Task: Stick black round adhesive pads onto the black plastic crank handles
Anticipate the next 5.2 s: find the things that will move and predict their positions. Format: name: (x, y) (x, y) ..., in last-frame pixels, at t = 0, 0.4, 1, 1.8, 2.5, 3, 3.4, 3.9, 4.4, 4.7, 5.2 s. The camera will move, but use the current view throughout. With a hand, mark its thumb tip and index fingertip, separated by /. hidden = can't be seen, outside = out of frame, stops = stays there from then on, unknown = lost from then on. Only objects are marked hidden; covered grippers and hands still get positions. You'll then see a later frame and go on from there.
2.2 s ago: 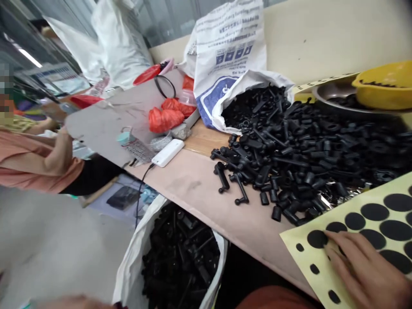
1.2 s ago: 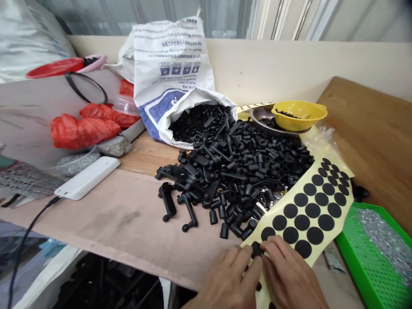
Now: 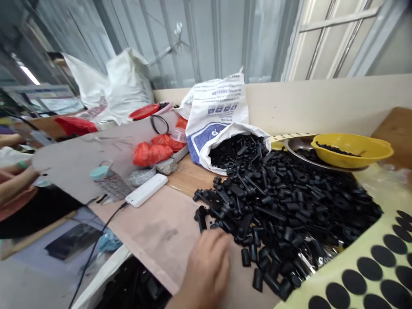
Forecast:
black plastic crank handle: (202, 218) (203, 220) (286, 308) outside outside outside outside outside outside outside outside
left hand: (225, 251)/(235, 239) (198, 227)/(202, 212) outside/(294, 295) outside outside outside outside outside outside outside outside

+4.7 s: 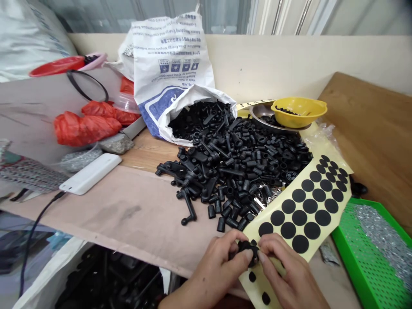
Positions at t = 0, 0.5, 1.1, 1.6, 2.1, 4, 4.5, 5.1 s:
yellow backing sheet of black pads: (301, 215) (301, 215) (301, 215) (301, 215) (293, 224) (304, 212) stops
black plastic crank handle: (245, 253) (248, 257) (245, 257) (220, 265) hidden hidden hidden hidden
black plastic crank handle: (168, 168) (168, 168) (168, 168) (168, 168) (168, 168) (168, 168) (155, 165) (255, 243)
black round adhesive pad: (249, 251) (253, 255) (249, 254) (225, 262) hidden hidden hidden hidden
black round adhesive pad: hidden hidden (293, 261) (293, 261) (293, 261) hidden hidden (271, 251)
left hand: (251, 255)/(250, 253) (253, 250)/(255, 255) (252, 259)/(255, 249) (225, 272)/(230, 262) (209, 279)/(222, 264) (175, 183)/(180, 177) (161, 160)/(159, 158) (262, 251)/(267, 240)
right hand: (262, 252)/(263, 265) (266, 245)/(254, 251) (255, 243)/(246, 240) (254, 265)/(244, 248) (282, 270)/(278, 256) unknown

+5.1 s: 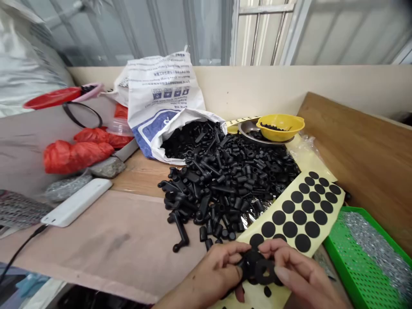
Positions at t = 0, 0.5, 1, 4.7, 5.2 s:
black plastic crank handle: (180, 231) (180, 231) (180, 231) (180, 231) (173, 236)
left hand: (255, 273)/(260, 259) (251, 272)/(262, 256) (252, 274)/(260, 256) (182, 233)/(183, 218) (179, 228)/(176, 233)
right hand: (277, 263)/(275, 274) (269, 262)/(273, 275) (269, 262)/(276, 278) unknown

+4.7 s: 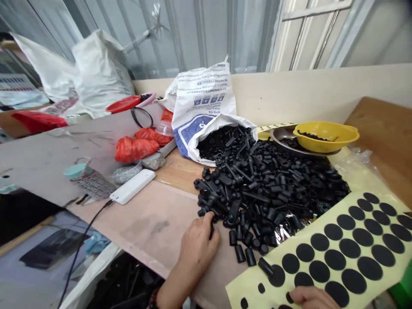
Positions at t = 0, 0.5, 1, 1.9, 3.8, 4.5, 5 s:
black plastic crank handle: (211, 228) (210, 232) (270, 277) (285, 292) hidden hidden hidden
left hand: (213, 231)/(213, 217) (213, 226)/(210, 230) (275, 283)/(273, 265) (283, 305)/(294, 281) outside/(231, 296) (273, 294)/(274, 285) (268, 244)/(276, 242)

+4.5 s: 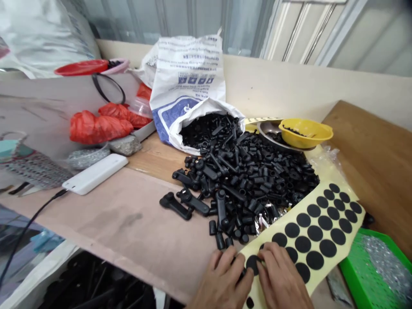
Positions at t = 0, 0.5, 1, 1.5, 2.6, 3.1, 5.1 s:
black plastic crank handle: (176, 206) (176, 206) (176, 206) (176, 206) (176, 206) (176, 206) (158, 205)
black round adhesive pad: (253, 264) (253, 264) (253, 264) (252, 272) (255, 283) (257, 282) hidden
left hand: (249, 279)/(251, 271) (250, 235)/(256, 232) (249, 281)/(251, 267) (244, 278)/(243, 279) (241, 292)/(243, 284) (220, 295)/(231, 285) (152, 207)/(152, 209)
right hand: (263, 262)/(257, 263) (264, 262)/(260, 269) (263, 273)/(259, 280) (266, 280)/(262, 287) (267, 281)/(267, 289) (271, 282)/(269, 291) unknown

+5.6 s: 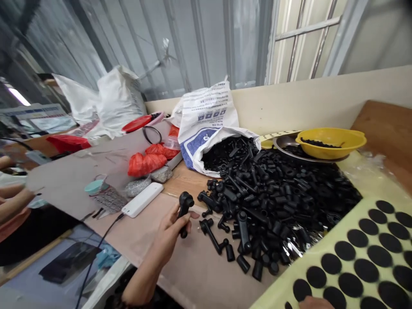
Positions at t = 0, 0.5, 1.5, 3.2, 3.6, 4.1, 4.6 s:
yellow backing sheet of black pads: (351, 266) (351, 266) (351, 266) (351, 266) (351, 266) (351, 266) outside
black plastic crank handle: (185, 213) outside outside outside outside hidden hidden
left hand: (190, 212)/(191, 204) outside/(297, 303) outside/(310, 298) outside outside outside outside

